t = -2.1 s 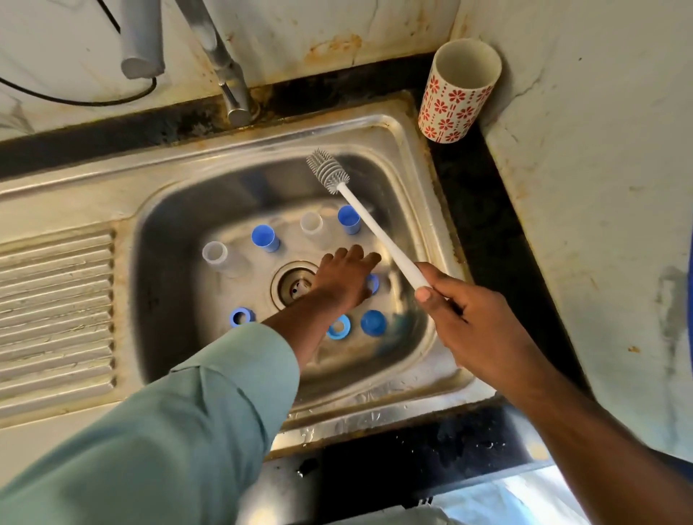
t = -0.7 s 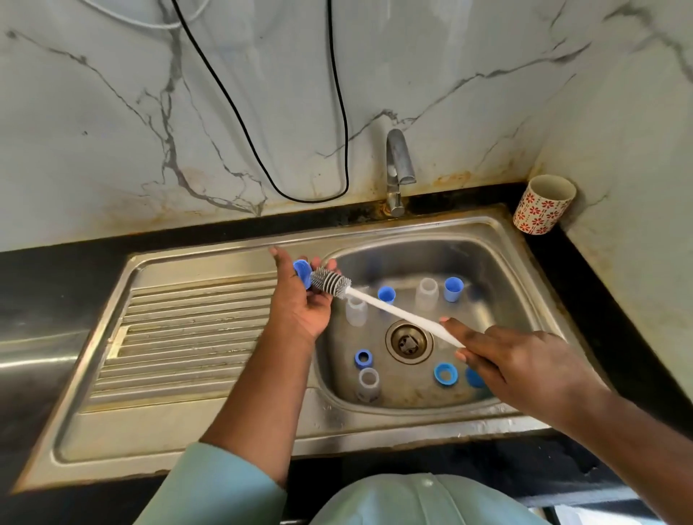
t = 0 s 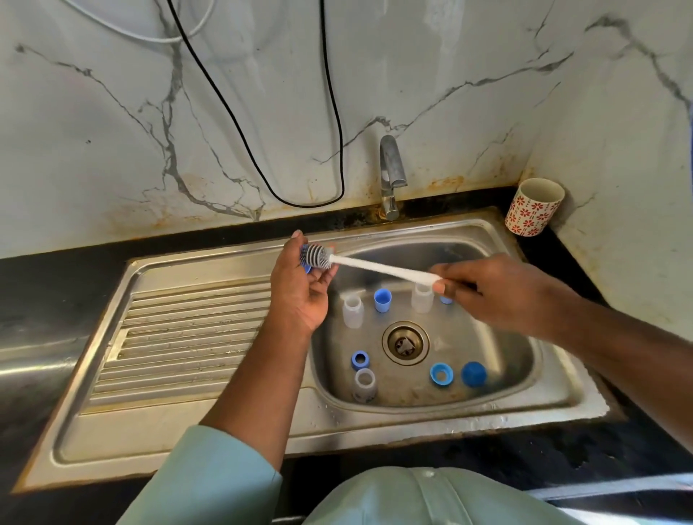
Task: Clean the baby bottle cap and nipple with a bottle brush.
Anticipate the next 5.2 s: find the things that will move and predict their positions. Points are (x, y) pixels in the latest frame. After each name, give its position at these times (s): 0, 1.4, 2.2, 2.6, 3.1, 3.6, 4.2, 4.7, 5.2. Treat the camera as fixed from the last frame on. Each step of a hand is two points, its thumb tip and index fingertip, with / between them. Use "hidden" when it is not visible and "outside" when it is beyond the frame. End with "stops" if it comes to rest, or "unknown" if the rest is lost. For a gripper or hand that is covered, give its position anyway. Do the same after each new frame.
white and grey bottle brush: (412, 276) (402, 317) (390, 279) (382, 288) (385, 282) (385, 294) (371, 299) (367, 293) (369, 278)
blue bottle screw ring cap: (306, 260) (304, 256) (297, 234) (297, 233) (278, 240) (291, 250) (287, 256) (283, 243) (282, 223)
left hand: (307, 233)/(313, 240) (303, 234)/(309, 244) (302, 212)/(309, 220) (301, 213)/(303, 222) (268, 211)/(287, 216) (290, 223)/(294, 221) (265, 226)/(296, 234) (269, 213)/(284, 213) (291, 211)/(289, 207)
right hand: (435, 284)/(424, 271) (424, 328)/(413, 324) (408, 286)/(410, 294) (397, 292)/(404, 311) (402, 289)/(416, 310) (400, 306)/(403, 320) (378, 308)/(388, 330) (379, 306)/(379, 319) (374, 290)/(382, 311)

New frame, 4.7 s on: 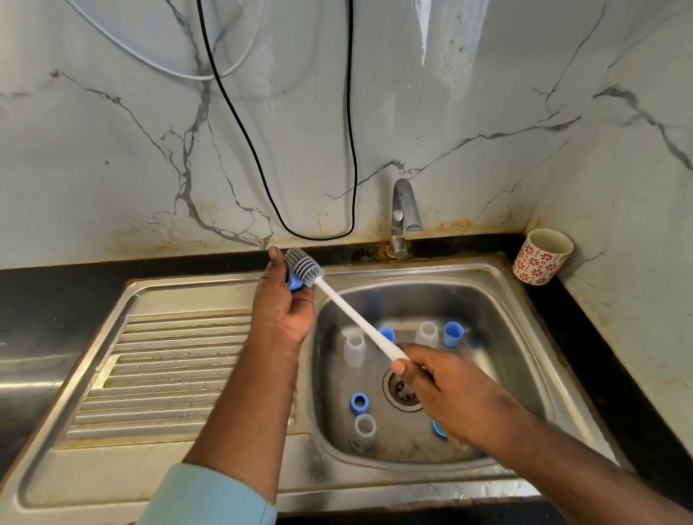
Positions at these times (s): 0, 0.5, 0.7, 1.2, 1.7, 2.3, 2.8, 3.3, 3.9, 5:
white and grey bottle brush: (381, 341) (384, 325) (392, 325) (396, 323) (401, 338) (402, 354) (406, 352) (407, 351) (402, 353) (415, 357)
blue bottle screw ring cap: (295, 280) (296, 261) (308, 259) (331, 263) (316, 265) (299, 267) (317, 273) (324, 278) (309, 292) (320, 296)
left hand: (283, 249)/(297, 249) (306, 249)/(304, 244) (318, 252)/(317, 248) (312, 244)/(339, 250) (306, 242)/(328, 244) (312, 246)/(311, 248) (318, 254)/(316, 259) (314, 258)/(327, 261) (288, 259)/(324, 274) (320, 274)/(322, 272)
right hand: (394, 357)/(392, 370) (390, 340)/(395, 361) (397, 334)/(400, 357) (400, 332)/(401, 356) (405, 351)/(417, 376) (409, 367)/(419, 390) (411, 366)/(421, 393) (415, 365)/(427, 392) (415, 366)/(425, 392) (425, 374)/(440, 396)

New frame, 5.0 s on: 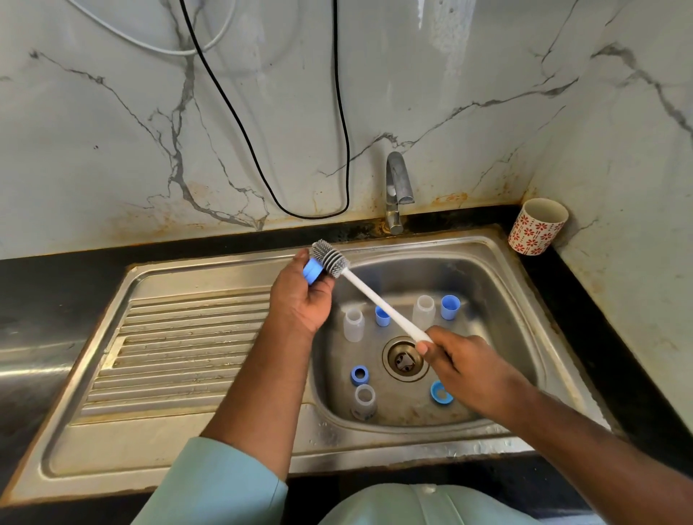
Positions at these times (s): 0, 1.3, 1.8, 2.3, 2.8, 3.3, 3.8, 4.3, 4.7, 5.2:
white and grey bottle brush: (407, 326) (401, 339) (478, 320) (520, 312) (520, 317) (484, 331) (476, 335) (492, 330) (485, 343) (455, 324)
blue bottle screw ring cap: (313, 271) (327, 288) (381, 272) (466, 344) (485, 363) (474, 362) stops
clear silicone bottle nipple: (405, 362) (405, 362) (405, 362) (405, 362) (405, 362) (405, 362) (408, 359) (414, 330) (356, 291) (334, 285)
left hand: (314, 250)/(316, 248) (277, 244)/(330, 242) (367, 236)/(392, 247) (476, 351)/(468, 334) (488, 373)/(487, 362) (401, 337)/(402, 338) (402, 352)/(398, 349) (424, 334)/(417, 328) (349, 287)/(362, 285) (332, 276)/(338, 275)
right hand: (417, 341)/(432, 361) (411, 354)/(422, 372) (490, 332)/(498, 359) (533, 326)/(540, 350) (533, 332)/(540, 351) (493, 344)/(507, 364) (486, 352)/(492, 365) (500, 346)/(502, 354) (508, 361)/(493, 347) (480, 346)/(458, 307)

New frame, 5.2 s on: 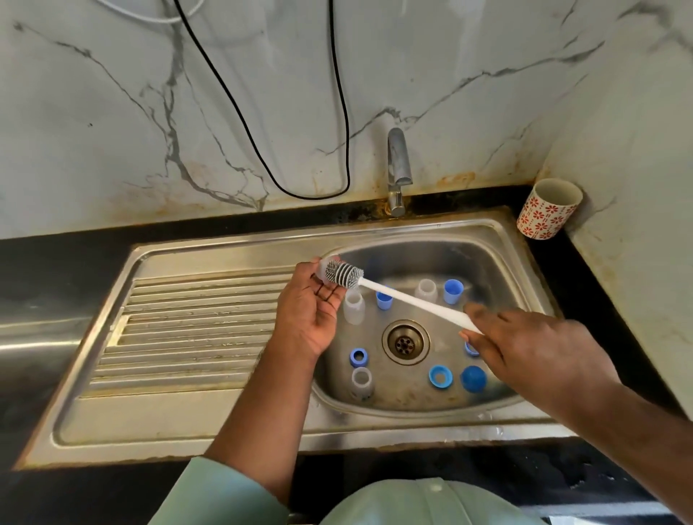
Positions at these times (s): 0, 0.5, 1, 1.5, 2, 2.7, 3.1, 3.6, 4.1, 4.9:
white and grey bottle brush: (446, 313) (423, 317) (410, 305) (393, 275) (396, 285) (399, 294) (393, 309) (396, 274) (394, 279) (402, 289)
clear silicone bottle nipple: (327, 270) (316, 253) hidden hidden hidden (268, 230) (277, 235) (271, 239) (276, 234) (290, 230)
left hand: (324, 260)/(330, 259) (311, 233)/(322, 238) (270, 189)/(292, 212) (248, 193)/(273, 211) (252, 189)/(278, 205) (248, 212)/(269, 210) (262, 208)/(277, 224) (256, 219)/(273, 222) (259, 214)/(274, 219) (267, 206)/(284, 218)
right hand: (469, 337)/(451, 295) (422, 316)/(421, 343) (425, 308)/(425, 333) (413, 296)/(429, 287) (408, 305)/(425, 303) (417, 309)/(430, 297) (411, 304)/(424, 346) (411, 285)/(427, 281) (418, 280)/(429, 293) (411, 307)/(433, 295)

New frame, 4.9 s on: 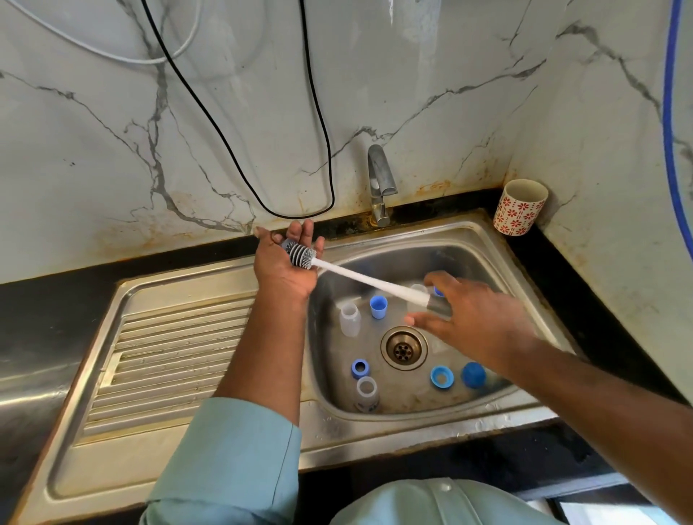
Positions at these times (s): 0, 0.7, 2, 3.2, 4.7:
white and grey bottle brush: (401, 291) (400, 321) (411, 319) (359, 288) (363, 308)
clear silicone bottle nipple: (288, 246) (288, 247) (286, 274) hidden (276, 246)
left hand: (263, 225)/(282, 235) (272, 219)/(288, 234) (290, 260)/(302, 251) (312, 249)/(324, 243) (273, 240)/(279, 231)
right hand: (412, 307)/(431, 294) (411, 309)/(415, 348) (432, 330)/(405, 297) (371, 298)/(363, 280) (376, 318)/(361, 295)

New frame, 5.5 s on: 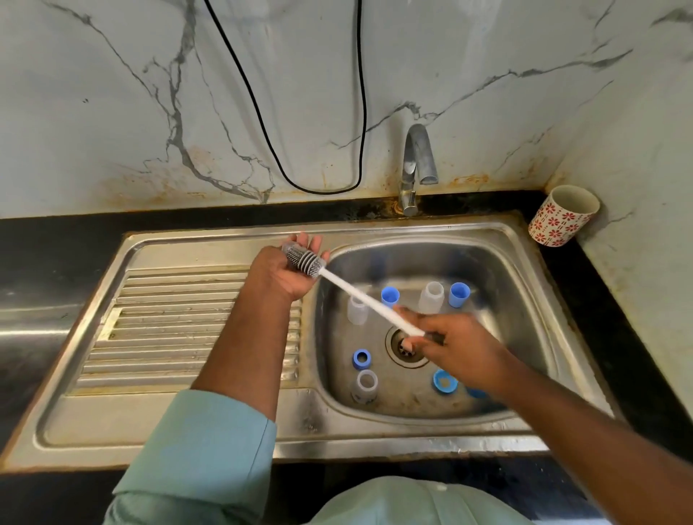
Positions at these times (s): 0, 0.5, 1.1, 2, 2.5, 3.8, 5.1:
white and grey bottle brush: (394, 318) (439, 314) (469, 324) (441, 301) (453, 323) (450, 314) (441, 293)
clear silicone bottle nipple: (288, 249) (330, 258) (367, 257) (370, 242) (340, 231) (339, 241) (360, 254)
left hand: (291, 247)/(303, 228) (318, 238)/(349, 240) (366, 248)/(358, 239) (377, 237)/(375, 235) (345, 228)/(332, 224) (334, 240)/(320, 223) (354, 257)/(353, 254)
right hand: (411, 339)/(398, 309) (448, 333)/(439, 301) (471, 334)/(466, 325) (448, 309)/(429, 293) (457, 329)/(439, 318) (454, 307)/(442, 298) (451, 308)/(434, 290)

